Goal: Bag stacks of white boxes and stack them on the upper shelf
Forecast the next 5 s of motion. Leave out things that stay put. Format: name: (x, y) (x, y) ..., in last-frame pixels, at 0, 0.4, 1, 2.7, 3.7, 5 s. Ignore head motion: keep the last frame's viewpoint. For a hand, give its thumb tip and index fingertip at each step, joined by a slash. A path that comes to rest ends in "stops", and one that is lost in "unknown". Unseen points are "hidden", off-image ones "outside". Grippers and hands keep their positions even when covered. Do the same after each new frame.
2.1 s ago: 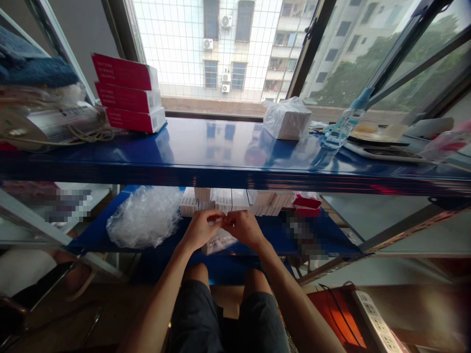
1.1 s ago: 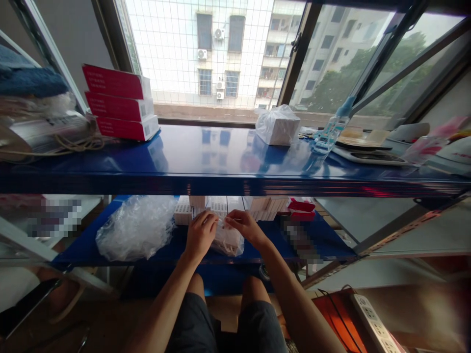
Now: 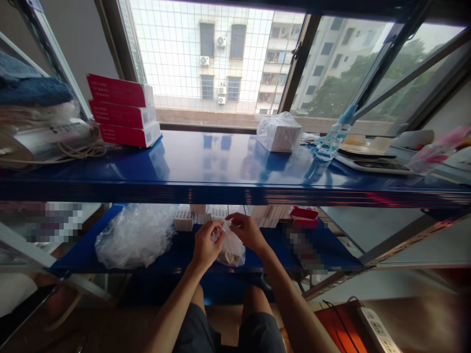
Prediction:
bagged stack of white boxes: (230, 249) (229, 249) (221, 248) (292, 111) (290, 106) (290, 106)
left hand: (220, 231)/(223, 230) (221, 228)/(223, 231) (210, 251)/(204, 258) unknown
right hand: (230, 226)/(225, 221) (225, 223)/(224, 224) (238, 232)/(235, 234) (279, 105)/(317, 92) (217, 224)/(218, 232) (207, 234)/(203, 237)

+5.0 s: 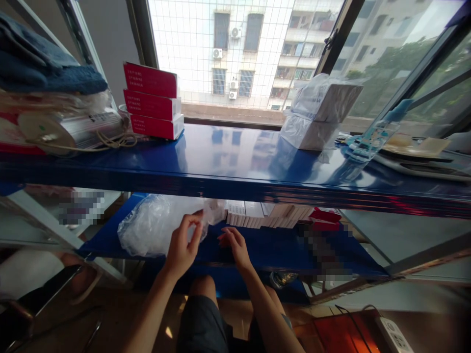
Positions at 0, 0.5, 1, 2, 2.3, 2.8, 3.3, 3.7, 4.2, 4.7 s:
stack of white boxes: (218, 203) (218, 203) (218, 203) (218, 203) (218, 203) (218, 203) (218, 203) (218, 203) (222, 204) (236, 212)
clear plastic bag: (200, 216) (247, 255) (239, 234) (244, 246) (249, 246) (244, 246) (241, 244) (245, 245) (240, 243) (247, 242)
left hand: (201, 222)/(202, 219) (251, 246)/(248, 243) (221, 221)/(217, 215) (240, 254)/(236, 254) (244, 243)/(234, 246) (235, 255)/(238, 232) (233, 250)/(235, 229) (233, 238)/(240, 229) (214, 204)/(215, 191) (225, 232)/(227, 228)
right hand: (227, 228)/(222, 231) (258, 233)/(258, 221) (275, 240)/(272, 230) (249, 252)/(242, 225) (264, 248)/(259, 237) (261, 257)/(260, 245) (252, 247)/(250, 240) (253, 242)/(247, 231) (223, 189)/(220, 190) (242, 213)/(241, 200)

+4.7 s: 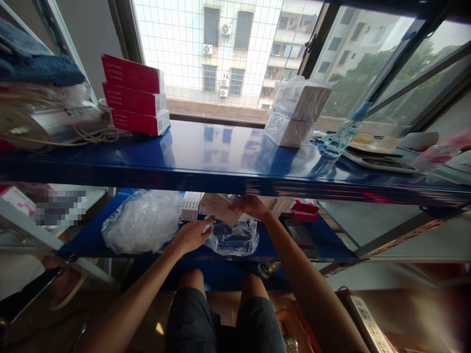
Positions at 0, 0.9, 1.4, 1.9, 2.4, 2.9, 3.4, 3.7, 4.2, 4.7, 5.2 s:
stack of white boxes: (221, 208) (223, 239) (223, 239) (223, 239) (223, 239) (223, 239) (223, 239) (223, 239) (223, 239) (223, 239) (223, 235)
clear plastic bag: (233, 237) (234, 236) (235, 231) (235, 229) (237, 229) (227, 238) (224, 239) (223, 236) (218, 235) (222, 236) (223, 233)
left hand: (211, 228)/(214, 225) (210, 227)/(211, 227) (220, 222)/(218, 227) (220, 211)/(220, 217) (236, 216)/(236, 215) (239, 224)/(240, 219) (233, 211)/(230, 233) (228, 208)/(225, 219) (223, 217)/(224, 218) (218, 224)/(225, 225) (206, 229)/(204, 234)
right hand: (228, 209)/(227, 197) (256, 229)/(254, 221) (267, 208)/(266, 206) (233, 213)/(233, 220) (233, 202)/(235, 211) (235, 216)/(226, 217) (232, 215)/(233, 218) (227, 227)/(229, 230) (222, 217)/(224, 222) (223, 221)/(219, 216) (240, 219)/(241, 224)

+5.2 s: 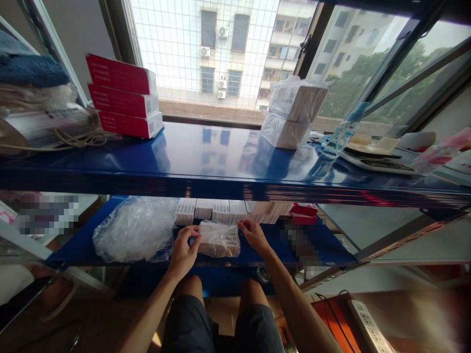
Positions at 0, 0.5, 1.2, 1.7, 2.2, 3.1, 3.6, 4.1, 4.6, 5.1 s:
stack of white boxes: (219, 239) (218, 240) (304, 191) (269, 125) (265, 125) stops
clear plastic bag: (219, 237) (218, 237) (289, 184) (264, 123) stops
clear plastic bag: hidden hidden hidden hidden hidden hidden (157, 240) (163, 233) (216, 229) (229, 216)
left hand: (201, 233)/(199, 239) (201, 241)/(200, 232) (246, 207)/(239, 158) (274, 157)/(260, 145) (265, 144)/(260, 138) (195, 231)/(200, 230) (156, 233)/(158, 228) (161, 215)/(162, 215) (183, 227)/(176, 222) (204, 218)/(212, 218)
right hand: (237, 222)/(239, 227) (229, 257)/(232, 232) (331, 244)/(354, 189) (261, 135)/(289, 122) (272, 136)/(273, 134) (224, 229)/(222, 233) (182, 235)/(179, 234) (171, 239)/(176, 225) (254, 219)/(254, 217) (250, 227)/(241, 227)

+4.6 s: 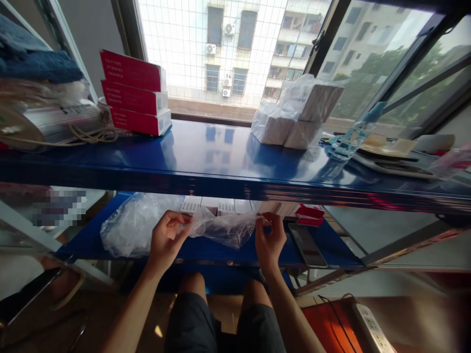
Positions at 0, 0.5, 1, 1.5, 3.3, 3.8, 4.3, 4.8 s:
clear plastic bag: (223, 227) (235, 214) (235, 248) (235, 236) (225, 245) (232, 244) (226, 240) (224, 247)
left hand: (191, 224)/(183, 220) (212, 217)/(219, 216) (207, 245)/(219, 246) (231, 237)/(228, 210) (216, 247)/(209, 255) (220, 249)/(225, 230) (211, 241)/(215, 242) (200, 210)/(192, 198)
right hand: (261, 218)/(260, 216) (257, 226)/(248, 227) (246, 257)/(257, 262) (248, 243)/(240, 232) (243, 247)/(235, 243) unknown

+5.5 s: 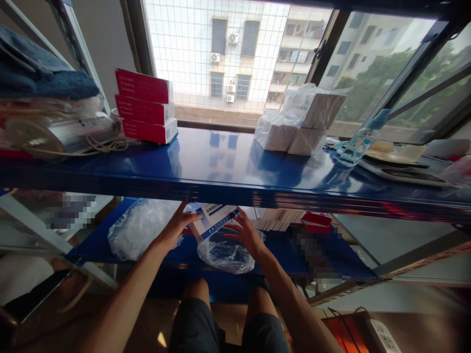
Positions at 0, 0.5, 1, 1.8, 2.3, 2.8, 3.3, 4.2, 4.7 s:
stack of white boxes with blue print: (214, 220) (244, 265) (273, 279) (257, 251) (237, 243) (241, 253) (241, 253) (241, 253) (240, 257)
clear plastic bag: (226, 252) (226, 252) (226, 252) (226, 252) (226, 252) (230, 246) (232, 239) (232, 246) (232, 244)
left hand: (201, 216)/(198, 204) (217, 244)/(217, 235) (211, 262)/(231, 256) (218, 243)/(215, 214) (211, 246)/(214, 226) (203, 237)/(205, 235) (222, 226)/(222, 216) (230, 229)/(230, 219) (228, 250)/(231, 235)
right hand: (237, 216)/(231, 210) (259, 244)/(247, 243) (274, 266)/(272, 253) (256, 246)/(251, 223) (248, 251)/(246, 228) (259, 232)/(257, 224) (251, 223)/(244, 215) (237, 231)/(237, 234) (236, 228)/(238, 232)

